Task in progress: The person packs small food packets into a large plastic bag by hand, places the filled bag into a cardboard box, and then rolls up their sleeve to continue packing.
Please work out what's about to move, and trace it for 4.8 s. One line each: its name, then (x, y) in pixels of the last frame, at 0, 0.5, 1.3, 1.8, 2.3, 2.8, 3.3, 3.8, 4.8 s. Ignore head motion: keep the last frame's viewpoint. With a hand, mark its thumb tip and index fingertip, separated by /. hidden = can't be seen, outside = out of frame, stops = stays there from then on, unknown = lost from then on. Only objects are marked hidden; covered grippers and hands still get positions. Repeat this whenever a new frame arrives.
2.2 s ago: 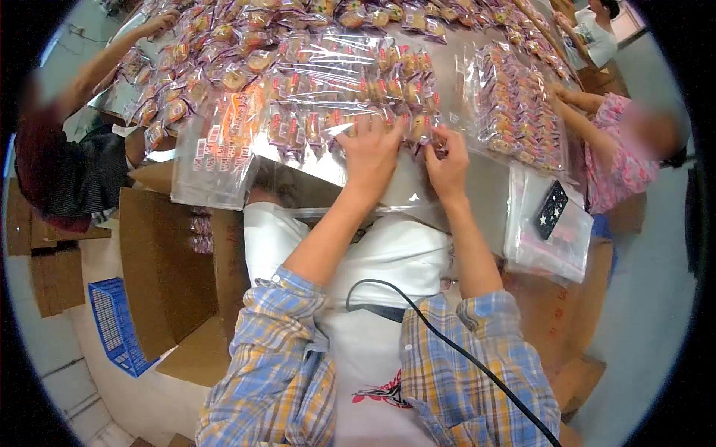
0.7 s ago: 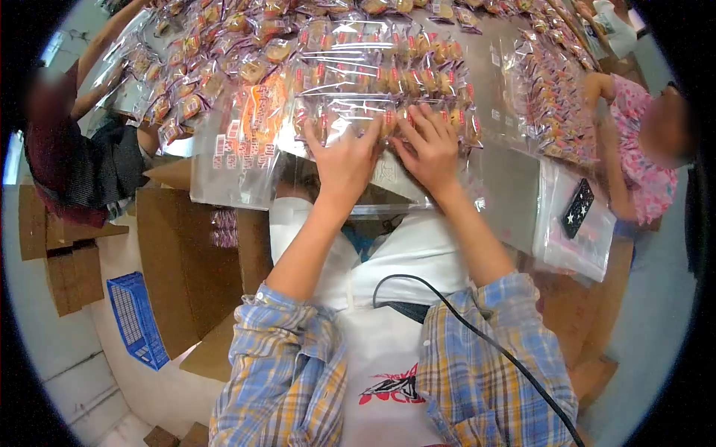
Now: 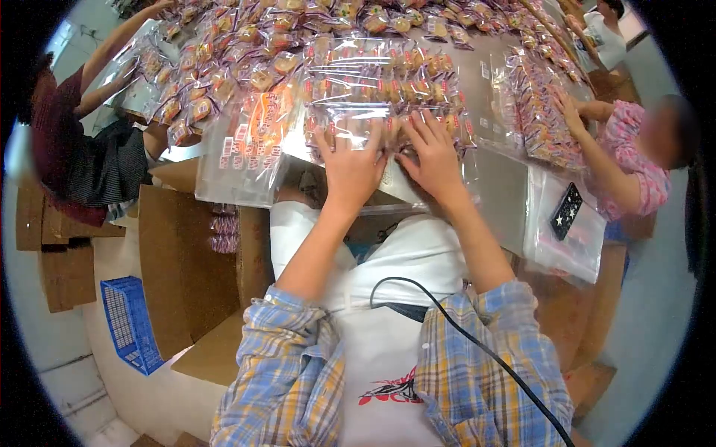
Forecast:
large clear plastic bag filled with snack packets: (386, 101) (387, 102) (393, 101) (395, 104) (397, 105) (391, 108) (386, 110) (384, 106) (371, 94)
left hand: (384, 155)/(380, 120) (358, 157)/(367, 129) (368, 160)/(376, 141) (318, 179)/(317, 165) (318, 182)/(318, 168) (373, 217)/(378, 199) (415, 165)/(416, 135) (409, 139)/(407, 121) (313, 222)/(284, 203)
right hand: (403, 152)/(405, 123) (394, 147)/(387, 128) (388, 159)/(398, 125) (340, 154)/(331, 135) (346, 149)/(336, 128) (411, 224)/(407, 219) unknown

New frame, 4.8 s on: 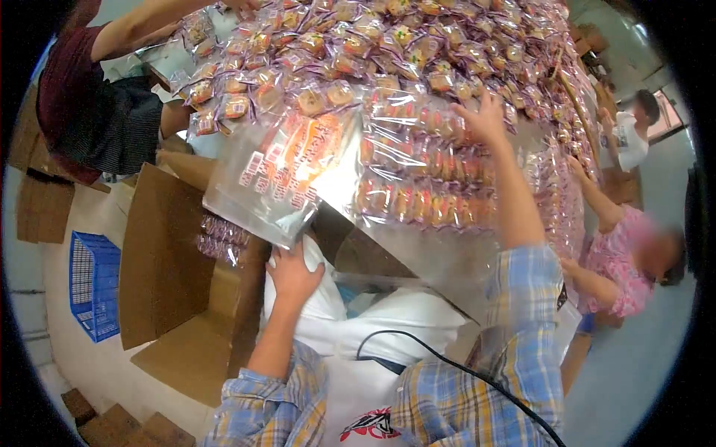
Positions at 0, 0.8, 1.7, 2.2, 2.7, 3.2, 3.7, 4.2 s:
left hand: (321, 268)/(296, 239) (327, 241)/(312, 224) (328, 235)/(312, 223) (331, 238)/(317, 237) (332, 236)/(309, 231) (330, 241)/(306, 226) (334, 235)/(310, 222) (335, 231)/(310, 223)
right hand: (453, 106)/(481, 86) (440, 81)/(452, 53) (441, 79)/(450, 53) (423, 76)/(441, 47) (420, 77)/(435, 56) (429, 79)/(442, 57) (466, 78)/(482, 58) (434, 95)/(446, 70)

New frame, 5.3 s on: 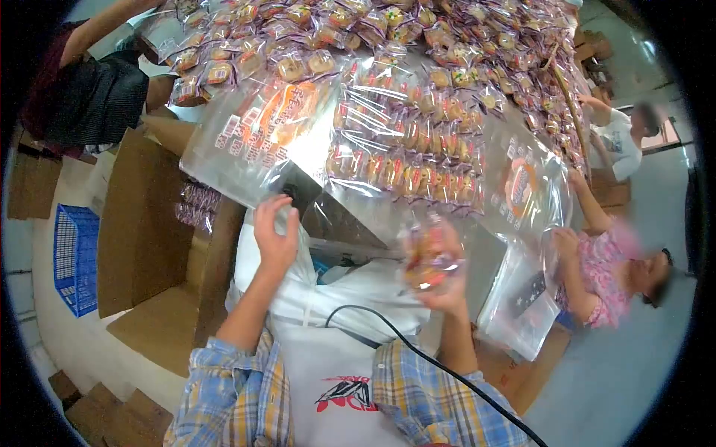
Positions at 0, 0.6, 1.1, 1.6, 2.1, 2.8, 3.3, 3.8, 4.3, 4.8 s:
large clear plastic bag filled with snack packets: (405, 142) (410, 146) (408, 144) (408, 143) (406, 141) (410, 143) (407, 140) (406, 149) (410, 160) (406, 151)
handful of purple-edged snack packets: (431, 255) (446, 263) (482, 271) (473, 264) (484, 257) stops
left hand: (299, 214)/(288, 200) (317, 216)/(319, 198) (385, 222)/(399, 201) (399, 191)/(412, 171) (390, 189)/(410, 167) (354, 233)/(358, 211) (382, 226)/(384, 200) (375, 231)/(380, 204) (295, 262)/(308, 239) (288, 238)/(306, 232)
right hand: (434, 279)/(440, 224) (421, 268)/(453, 242) (464, 276)/(492, 255) (462, 276)/(484, 246) (474, 281)/(484, 242) (410, 257)/(412, 248) (417, 265)/(415, 258) (418, 335)/(418, 331) (411, 369)/(410, 368) (451, 284)/(445, 273)

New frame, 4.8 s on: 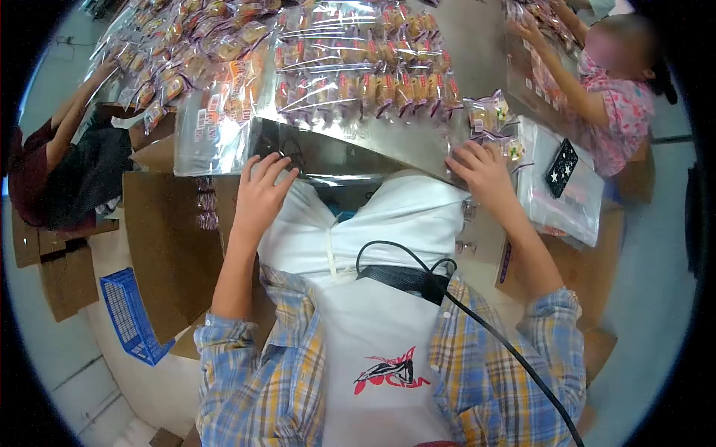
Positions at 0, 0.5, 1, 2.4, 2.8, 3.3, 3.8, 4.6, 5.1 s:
large clear plastic bag filled with snack packets: (364, 65) (371, 95) (371, 91) (364, 103) (366, 104) (363, 103) stops
left hand: (280, 184)/(293, 171) (275, 170)/(270, 165) (272, 106)/(269, 114) (273, 117)/(267, 136) (277, 120)/(265, 129) (274, 129)/(255, 141) (279, 132)/(270, 136) (321, 132)/(268, 136) (287, 122)/(282, 134)
right hand: (465, 172)/(453, 162) (484, 154)/(482, 153) (471, 108)/(469, 118) (459, 118)/(455, 125) (458, 130)/(465, 128) (455, 139)/(464, 145) (455, 139)/(458, 142) (416, 143)/(444, 143) (458, 117)/(451, 122)

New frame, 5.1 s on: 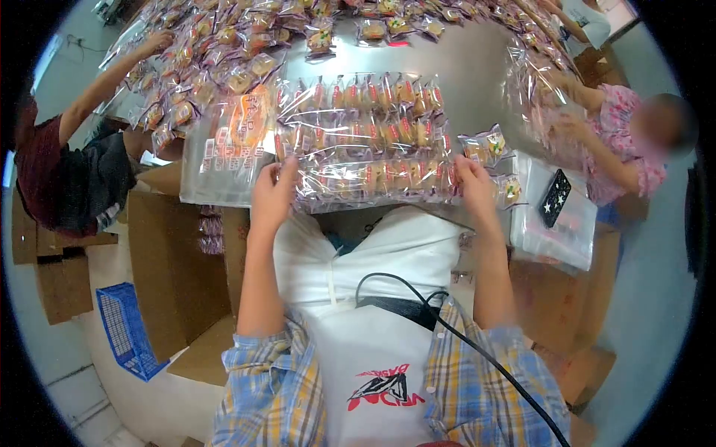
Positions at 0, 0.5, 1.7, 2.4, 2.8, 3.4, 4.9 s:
large clear plastic bag filled with snack packets: (365, 140) (363, 139) (378, 167) (350, 221) (330, 246) (298, 204) (204, 289)
left hand: (294, 160)/(288, 170) (273, 169)/(282, 172) (289, 176)/(266, 148) (293, 205)/(306, 184) (255, 251)/(283, 220) (260, 281)/(281, 243) (229, 344)/(243, 323)
right hand: (455, 156)/(449, 160) (453, 159)/(448, 169) (467, 175)/(487, 135) (447, 150)/(428, 122) (401, 196)/(385, 172) (396, 198)/(381, 116) (220, 325)/(187, 287)

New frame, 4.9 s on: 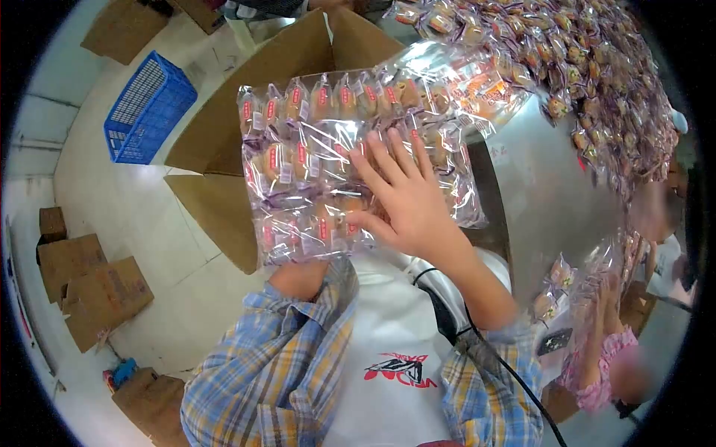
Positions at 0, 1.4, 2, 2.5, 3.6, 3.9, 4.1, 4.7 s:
large clear plastic bag filled with snack packets: (352, 165) (540, 216) (546, 205) (549, 200) (545, 211) (555, 209) (563, 207) (544, 202)
left hand: (302, 231)/(332, 224) (529, 167)/(505, 121) (555, 184)/(565, 155) (558, 183)/(568, 155) (553, 185)/(568, 163) (558, 174)/(571, 153) (567, 175)/(571, 144) (467, 244)/(447, 198)
right hand: (349, 217)/(357, 150) (533, 243)/(540, 242) (541, 219)/(547, 218) (539, 216)/(545, 216) (536, 283)/(544, 270) (533, 304)/(537, 297) (525, 313)/(531, 305) (495, 289)/(501, 278)

